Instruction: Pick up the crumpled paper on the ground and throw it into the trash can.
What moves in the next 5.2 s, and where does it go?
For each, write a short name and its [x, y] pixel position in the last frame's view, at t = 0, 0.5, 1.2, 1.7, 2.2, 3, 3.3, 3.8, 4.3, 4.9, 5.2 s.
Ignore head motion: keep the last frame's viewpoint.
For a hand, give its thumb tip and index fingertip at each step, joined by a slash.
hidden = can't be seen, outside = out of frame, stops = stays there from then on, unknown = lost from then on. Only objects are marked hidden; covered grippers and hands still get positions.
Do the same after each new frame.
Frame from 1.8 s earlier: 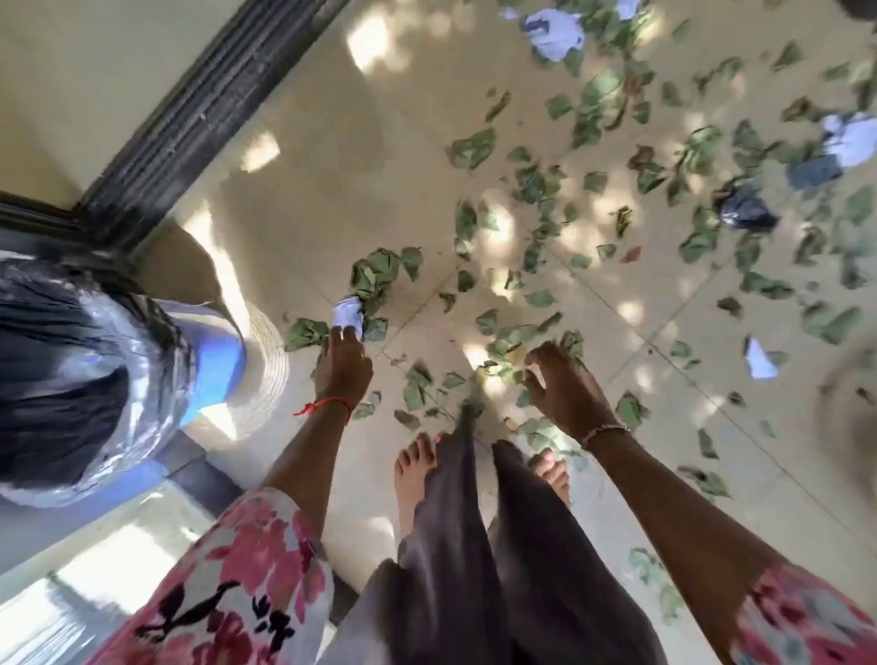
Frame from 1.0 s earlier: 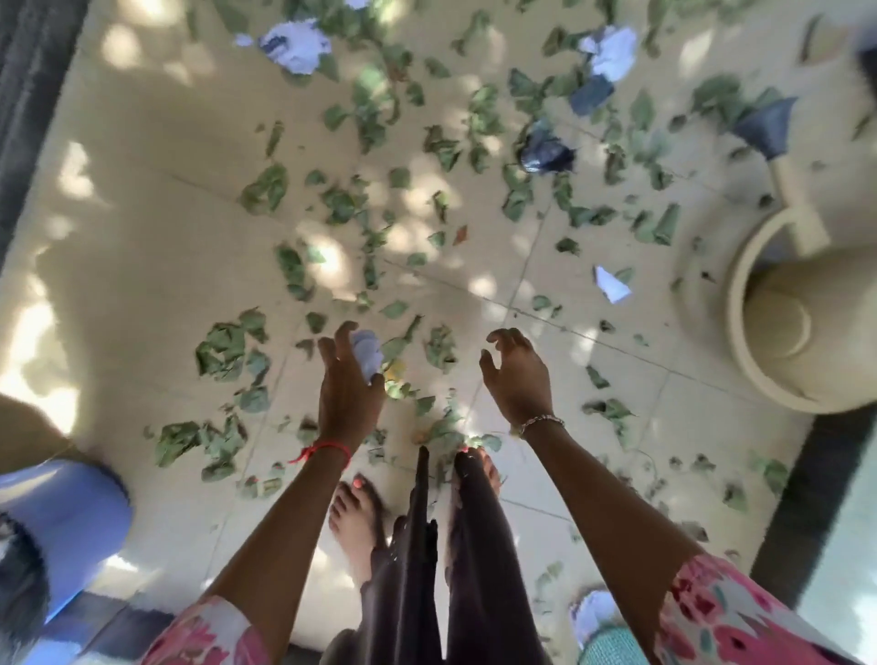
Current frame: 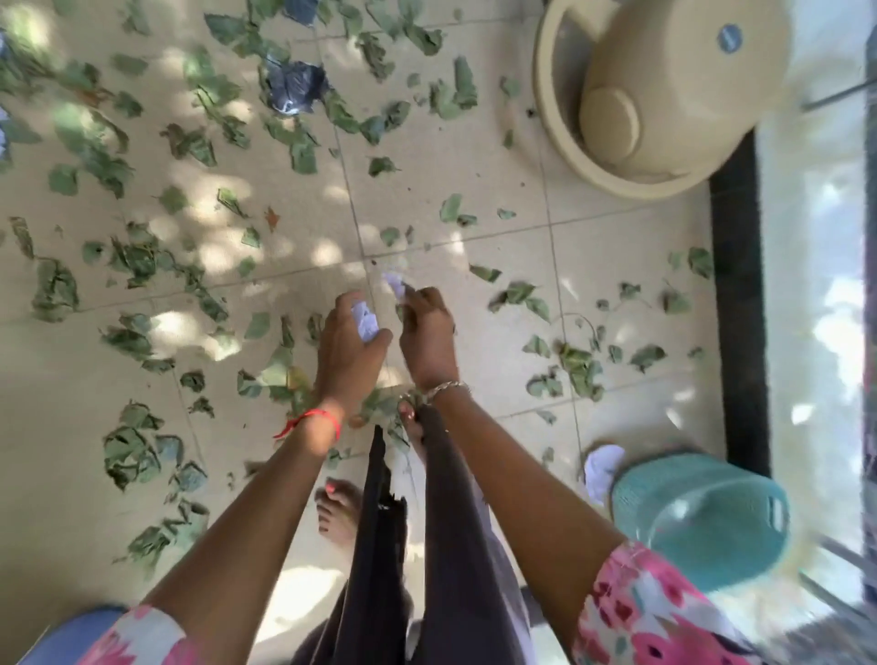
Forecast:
crumpled white paper: [364, 321] [389, 362] [517, 438] [516, 425] [456, 369] outside [3, 55] [141, 64] [172, 41] [179, 25] [175, 16]
flattish crumpled white paper: [602, 470] [602, 470] [602, 470] [595, 447] [505, 389] hidden hidden hidden hidden hidden hidden
crumpled black wrapper: [293, 86] [293, 86] [293, 86] [293, 86] [293, 86] [293, 86] [293, 86] [291, 95] outside outside outside
flat dark grey wrapper: [300, 10] [300, 10] [300, 10] [300, 10] [300, 10] [300, 10] [300, 10] [300, 10] [300, 10] [292, 9] outside
left hand: [383, 327]/[363, 294] [402, 378]/[398, 361] [545, 459]/[521, 429] [534, 446]/[520, 423] [496, 381]/[480, 359] outside [19, 77]/[7, 47] [146, 67]/[146, 68] [184, 46]/[172, 31] [192, 40]/outside [187, 29]/outside
right hand: [418, 316]/[396, 278] [410, 460]/[378, 433] [576, 484]/[617, 480] [594, 456]/[598, 449] [532, 429]/[501, 404] [193, 54]/[201, 62] [246, 68]/[279, 33] [297, 96]/[307, 72] outside [285, 18]/outside outside

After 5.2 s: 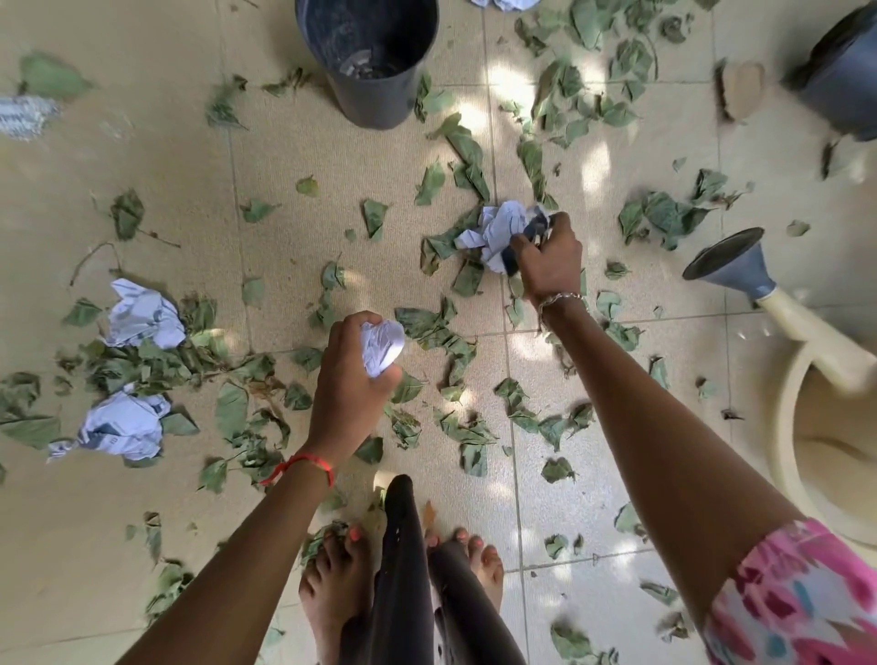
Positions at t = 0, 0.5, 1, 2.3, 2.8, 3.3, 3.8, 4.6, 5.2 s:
crumpled white paper: [381, 346] [352, 358] [360, 352] hidden hidden hidden hidden hidden hidden
crumpled black wrapper: [528, 240] [503, 265] [503, 281] hidden hidden hidden hidden hidden hidden
flat dark grey wrapper: [511, 259] [500, 281] [497, 298] hidden hidden hidden hidden hidden hidden
crumpled lined paper: [496, 232] [489, 249] [513, 257] hidden hidden hidden hidden outside hidden
left hand: [394, 363]/[379, 323] [365, 373]/[344, 334] [371, 368]/[354, 324] unknown
right hand: [518, 236]/[532, 229] [503, 251]/[515, 250] [497, 279]/[536, 247] unknown

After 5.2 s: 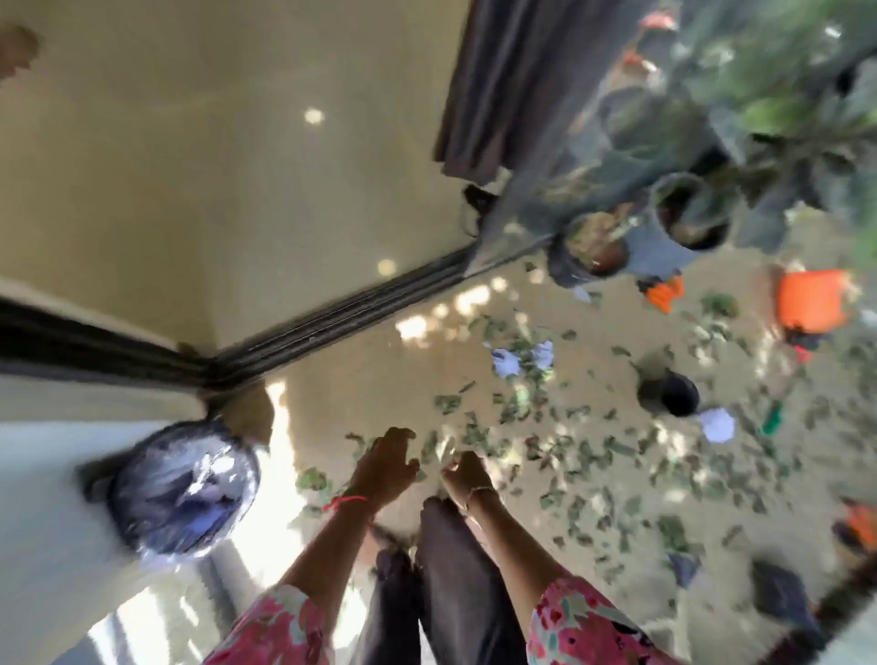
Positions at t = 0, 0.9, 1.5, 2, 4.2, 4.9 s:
crumpled white paper: [506, 363] [506, 363] [506, 363] [503, 366] [492, 345] [490, 345]
tiny white paper scrap: hidden [486, 343] [486, 343] [486, 343] [486, 343] [510, 348]
left hand: [418, 455]/[410, 433] [555, 383]/[554, 373] [530, 372]/[528, 347] [501, 374]/[503, 354] [500, 349]/[493, 352] [496, 352]/[497, 347]
right hand: [449, 475]/[443, 482] [599, 427]/[589, 433] [574, 368]/[569, 374] [549, 359]/[548, 360] unknown

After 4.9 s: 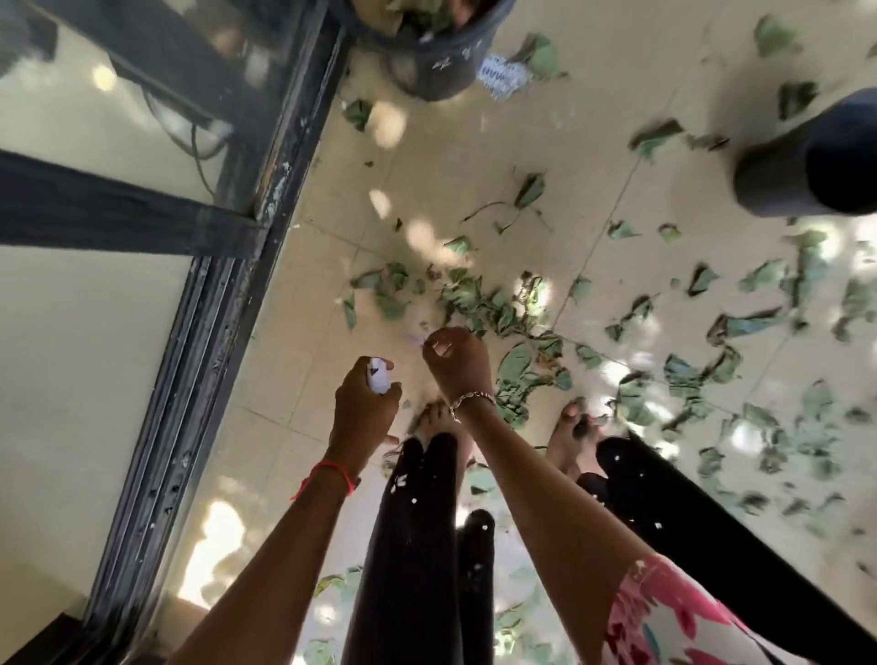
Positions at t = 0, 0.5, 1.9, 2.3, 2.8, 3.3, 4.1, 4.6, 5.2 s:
crumpled white paper: [378, 374] [768, 339] outside outside outside outside hidden hidden hidden
left hand: [395, 384]/[393, 367] [781, 343]/[834, 360] outside outside outside outside unknown
right hand: [427, 348]/[422, 350] [753, 355]/[754, 345] outside outside outside outside unknown

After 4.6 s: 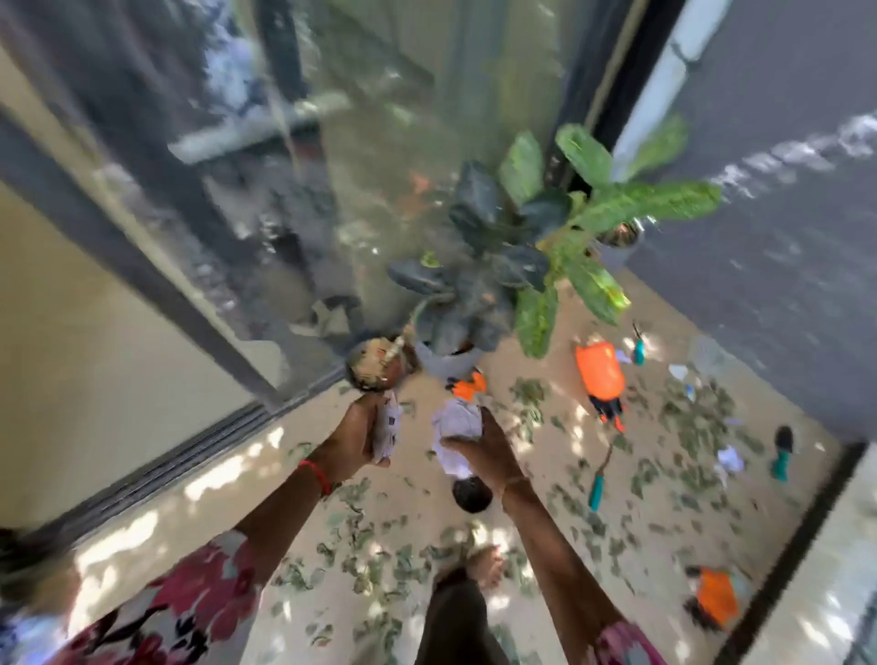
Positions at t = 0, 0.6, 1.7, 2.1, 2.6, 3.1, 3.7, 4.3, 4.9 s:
crumpled white paper: [385, 426] outside outside hidden hidden hidden hidden hidden hidden
round crumpled paper ball: [458, 433] outside outside hidden hidden hidden hidden hidden hidden
left hand: [386, 400]/[392, 424] outside outside outside outside outside outside [488, 558]/[505, 543] [663, 524]/[675, 512]
right hand: [444, 443]/[453, 411] outside outside outside outside outside outside outside [738, 606]/[734, 610]

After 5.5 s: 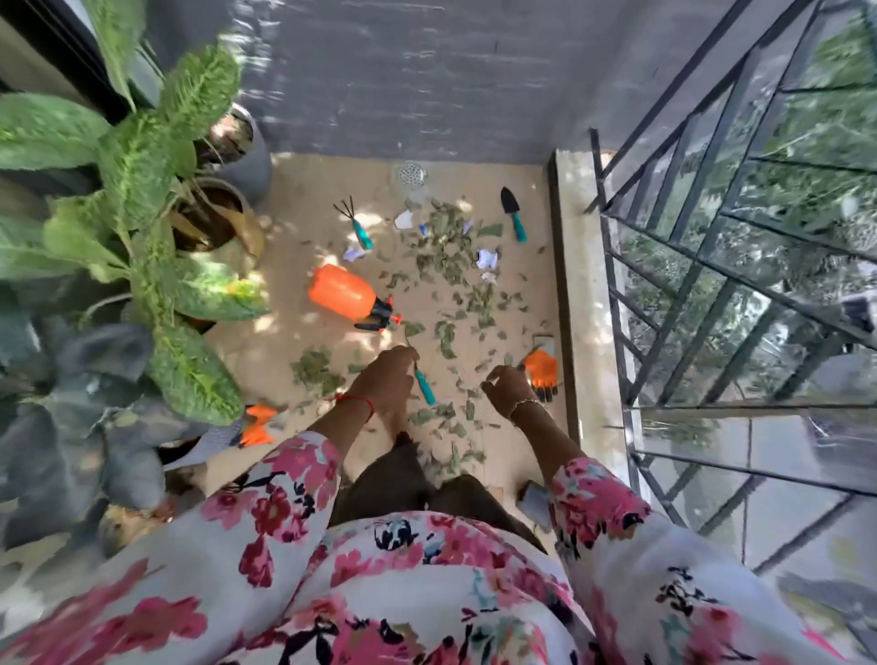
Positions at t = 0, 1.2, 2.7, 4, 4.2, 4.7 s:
crumpled white paper piece: [486, 259] [486, 259] [439, 244] [398, 265] [395, 269] [388, 267]
left hand: [406, 376]/[413, 354] [462, 234]/[458, 224] [439, 236]/[436, 232] [395, 252]/[396, 250] [391, 258]/[393, 256] [384, 255]/[386, 255]
right hand: [485, 383]/[490, 381] [495, 247]/[503, 235] [468, 224]/[472, 224] [420, 231]/[419, 229] [424, 228]/[421, 228] [403, 222]/[402, 211]

